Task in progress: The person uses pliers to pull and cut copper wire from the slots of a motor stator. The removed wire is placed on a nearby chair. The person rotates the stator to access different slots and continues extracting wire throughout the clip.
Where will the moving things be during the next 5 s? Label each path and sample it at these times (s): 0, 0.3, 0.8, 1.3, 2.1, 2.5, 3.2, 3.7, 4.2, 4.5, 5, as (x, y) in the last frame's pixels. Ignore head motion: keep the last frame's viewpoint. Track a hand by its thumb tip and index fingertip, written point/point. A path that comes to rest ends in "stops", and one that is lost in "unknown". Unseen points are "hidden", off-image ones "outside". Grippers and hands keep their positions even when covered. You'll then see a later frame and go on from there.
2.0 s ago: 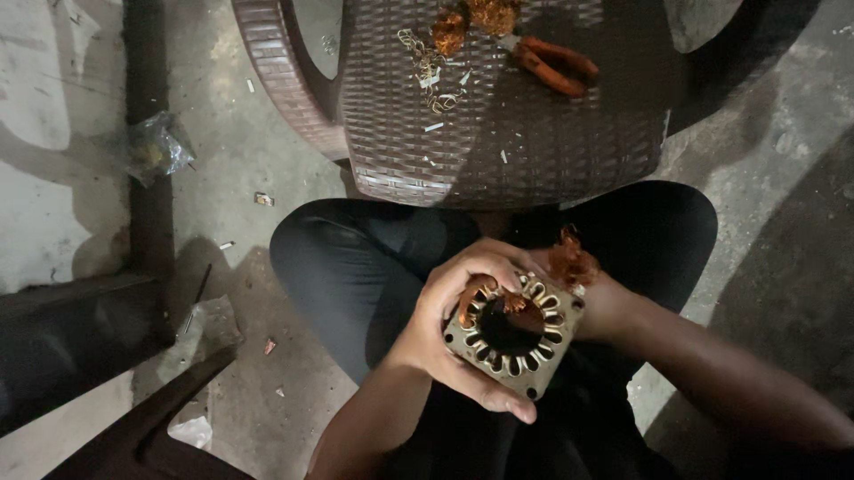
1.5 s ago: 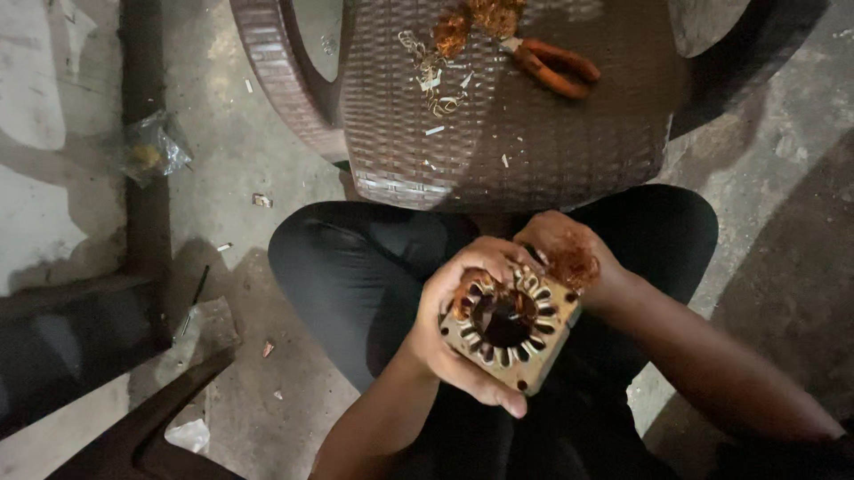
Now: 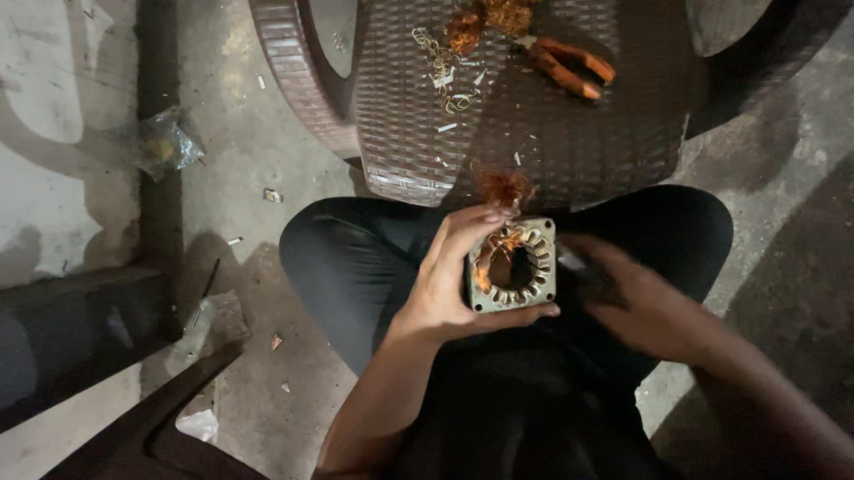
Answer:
square metal motor stator: (512, 265) (532, 280) (542, 285) (537, 292) (522, 308) (525, 304) (521, 290) (528, 284) (538, 286) (546, 288) (546, 292)
dark-handled pliers: (587, 271) (620, 246) (612, 243) (601, 250) (605, 264) (596, 273) (620, 242) (558, 321) hidden hidden hidden
tangled copper wire bundle: (503, 189) (523, 200) (550, 219) (551, 224) (564, 237) (557, 236) (557, 217) (553, 200) (564, 201) (571, 213) (578, 215)
left hand: (547, 310)/(494, 215) (558, 328)/(525, 227) (572, 346)/(538, 216) (562, 367)/(531, 217) (490, 296)/(532, 249) (511, 299)/(539, 249) (491, 291)/(525, 222) (474, 285)/(519, 235) (491, 297)/(525, 239) (499, 303)/(521, 230) (550, 380)/(536, 236)
right hand: (582, 307)/(567, 234) (660, 243)/(661, 175) (629, 227)/(626, 172) (596, 264)/(615, 210) (601, 266)/(618, 216) (621, 241)/(616, 215) (680, 237)/(652, 181) (535, 348)/(526, 318) (531, 333)/(511, 291) (542, 332)/(524, 297) (533, 332)/(509, 296)

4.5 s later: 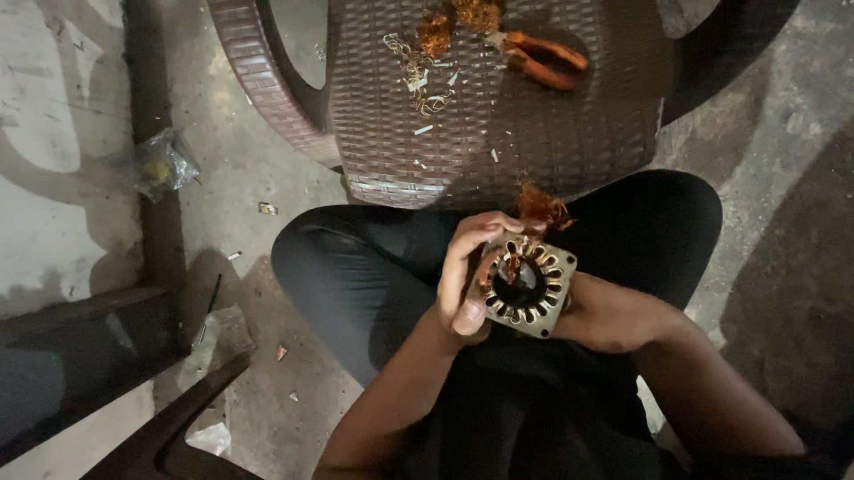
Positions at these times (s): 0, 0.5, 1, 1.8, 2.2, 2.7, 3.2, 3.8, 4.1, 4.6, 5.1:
square metal motor stator: (523, 284) (522, 288) (529, 302) (518, 306) (493, 277) (486, 267) (464, 257) (481, 255) (482, 250) (504, 241) (506, 236)
dark-handled pliers: hidden hidden hidden hidden hidden hidden hidden (561, 212) (556, 214) (542, 179) (545, 167)
tangled copper wire bundle: (543, 208) (548, 210) (547, 220) (540, 210) (519, 196) (516, 180) (482, 181) (496, 184) (486, 184) (511, 186) (510, 179)
left hand: (478, 301)/(497, 228) (532, 375)/(508, 233) (554, 352)/(537, 253) (555, 375)/(529, 255) (532, 340)/(490, 225) (528, 327)/(483, 220) (512, 305)/(453, 217) (529, 308)/(467, 213) (534, 309)/(466, 209) (548, 310)/(458, 190) (550, 306)/(463, 194)
right hand: (532, 328)/(514, 294) (523, 328)/(500, 294) (543, 351)/(514, 314) (518, 278)/(512, 259) (503, 255)/(497, 221) (493, 207)/(488, 193) (507, 288)/(483, 261) (518, 250)/(513, 199) (505, 248)/(495, 215) (506, 235)/(496, 204) (515, 213)/(505, 196)

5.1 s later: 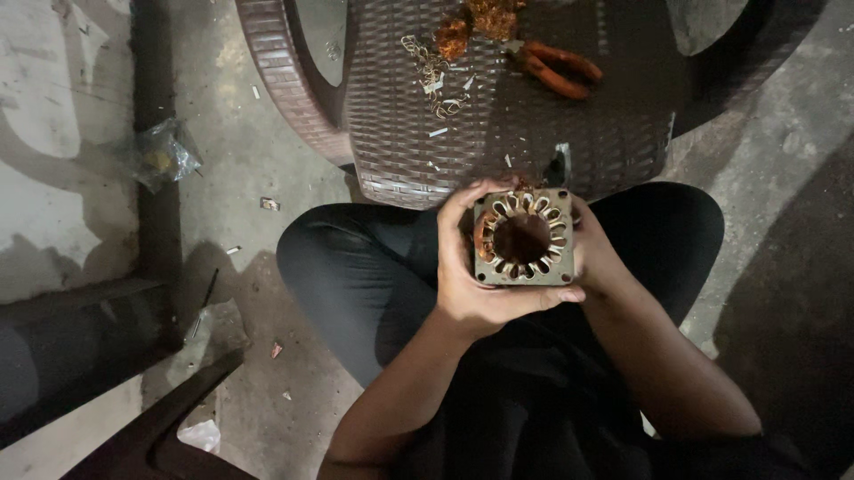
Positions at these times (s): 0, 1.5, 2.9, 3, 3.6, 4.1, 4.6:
square metal motor stator: (523, 237) (469, 248) (449, 242) (455, 240) (471, 254) (481, 261) (479, 258)
dark-handled pliers: (559, 171) (552, 208) (609, 199) (606, 199) (564, 132) (524, 69) (524, 69)
orange-handled wire cutters: (555, 67) (555, 67) (555, 67) (555, 67) (555, 67) (561, 44) (581, 52)
tangled copper wire bundle: (523, 181) (548, 213) hidden hidden hidden hidden hidden
left hand: (564, 308)/(482, 193) (524, 316)/(419, 210) (478, 300)/(416, 177) (468, 304)/(407, 177) (491, 316)/(452, 193) (511, 323)/(461, 204) (512, 319)/(460, 206)
right hand: (527, 215)/(516, 198) (531, 226)/(529, 217) (609, 233)/(592, 203) (603, 230)/(585, 198) (536, 117)/(553, 73) (557, 72)/(579, 18) (568, 98)/(626, 53)

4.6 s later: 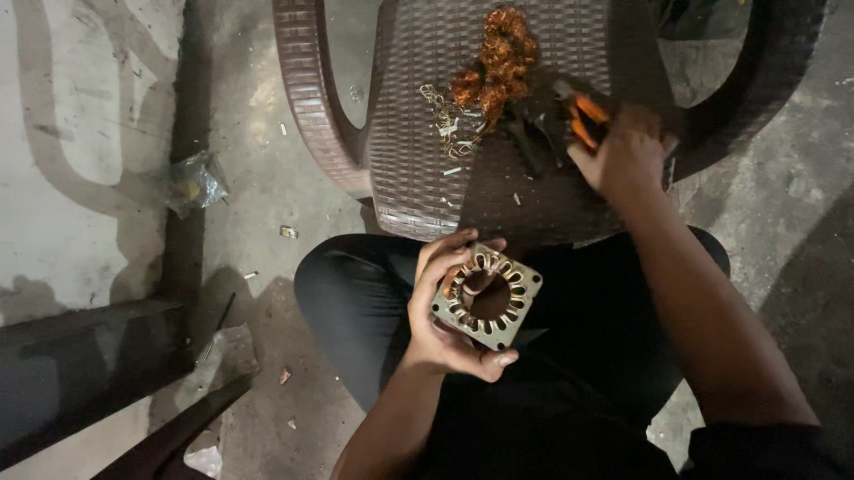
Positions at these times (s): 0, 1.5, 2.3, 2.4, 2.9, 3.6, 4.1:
dark-handled pliers: (534, 137) (534, 137) (534, 137) (534, 137) (561, 148) (539, 140) (539, 140)
orange-handled wire cutters: (584, 115) (563, 94) (553, 88) (553, 88) (553, 88) (555, 90) (586, 118)
left hand: (515, 356)/(469, 249) (511, 352)/(452, 256) (507, 365)/(450, 239) (511, 361)/(452, 238) (510, 349)/(472, 253) (513, 357)/(478, 259) (516, 364)/(482, 261)
right hand: (574, 152)/(627, 114) (514, 155)/(548, 107) (519, 151)/(569, 111) (523, 157)/(571, 115) (554, 166)/(590, 139) (551, 121)/(575, 97) (577, 149)/(618, 110)

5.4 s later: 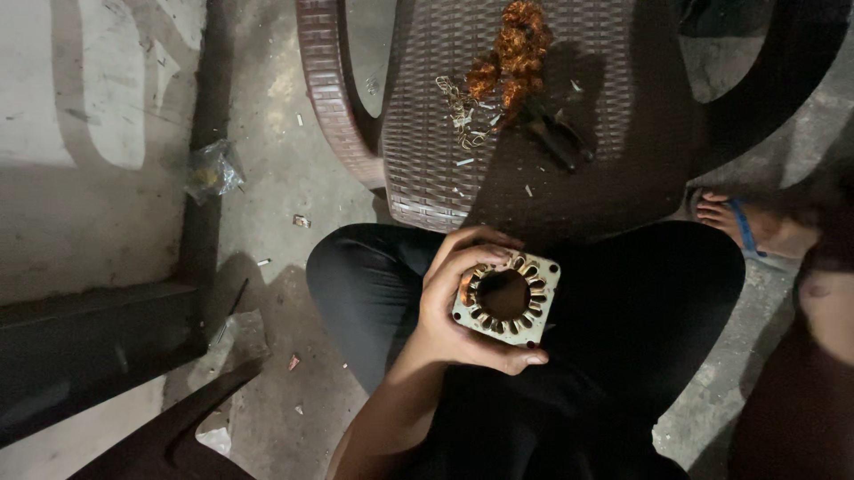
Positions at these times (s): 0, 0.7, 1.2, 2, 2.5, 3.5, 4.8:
square metal motor stator: (506, 295) (504, 291) (487, 287) (499, 285) (494, 289) (504, 291) (457, 294)
dark-handled pliers: (555, 135) (555, 135) (583, 161) (591, 194) (599, 229) (535, 242) (594, 290)
left hand: (541, 359)/(503, 254) (540, 351)/(500, 248) (526, 348)/(483, 237) (537, 347)/(495, 233) (530, 365)/(480, 225) (508, 377)/(483, 220) (352, 276)/(478, 239)
right hand: (767, 240)/(805, 219) (539, 149)/(571, 121) (577, 174)/(593, 164) (782, 418)/(698, 436) (563, 278)/(573, 239) (547, 288)/(516, 276) (594, 348)/(583, 287)

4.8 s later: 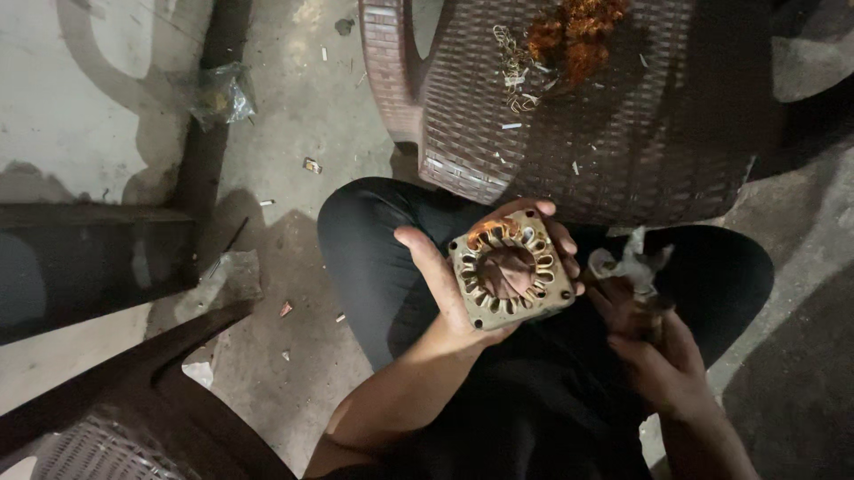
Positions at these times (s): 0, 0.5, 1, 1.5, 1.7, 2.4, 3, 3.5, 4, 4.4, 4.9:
square metal motor stator: (510, 269) (546, 251) (538, 248) (527, 224) (531, 229) (536, 226) (537, 223) (539, 238) (539, 250) (531, 269) (526, 276)
dark-handled pliers: (640, 287) (624, 251) (583, 249) (729, 340) (653, 291) (675, 346) (675, 339) (608, 286) (601, 289) (603, 287) (588, 293)
left hand: (394, 233)/(545, 215) (502, 207)/(529, 206) (558, 269)/(541, 183) (482, 191)/(533, 166) (504, 194)/(537, 165) (544, 210)/(552, 164) (546, 218)/(547, 165) (547, 272)/(537, 174) (547, 295)/(532, 183) (536, 337)/(509, 204) (518, 338)/(494, 218)
right hand: (622, 343)/(622, 280) (592, 294)/(596, 257) (552, 275)/(552, 255) (713, 297)/(662, 297) (628, 301)/(632, 282) (636, 324)/(660, 295) (669, 329)/(673, 324) (601, 315)/(623, 291) (601, 324)/(607, 307) (590, 330)/(607, 318) (574, 343)/(595, 321)

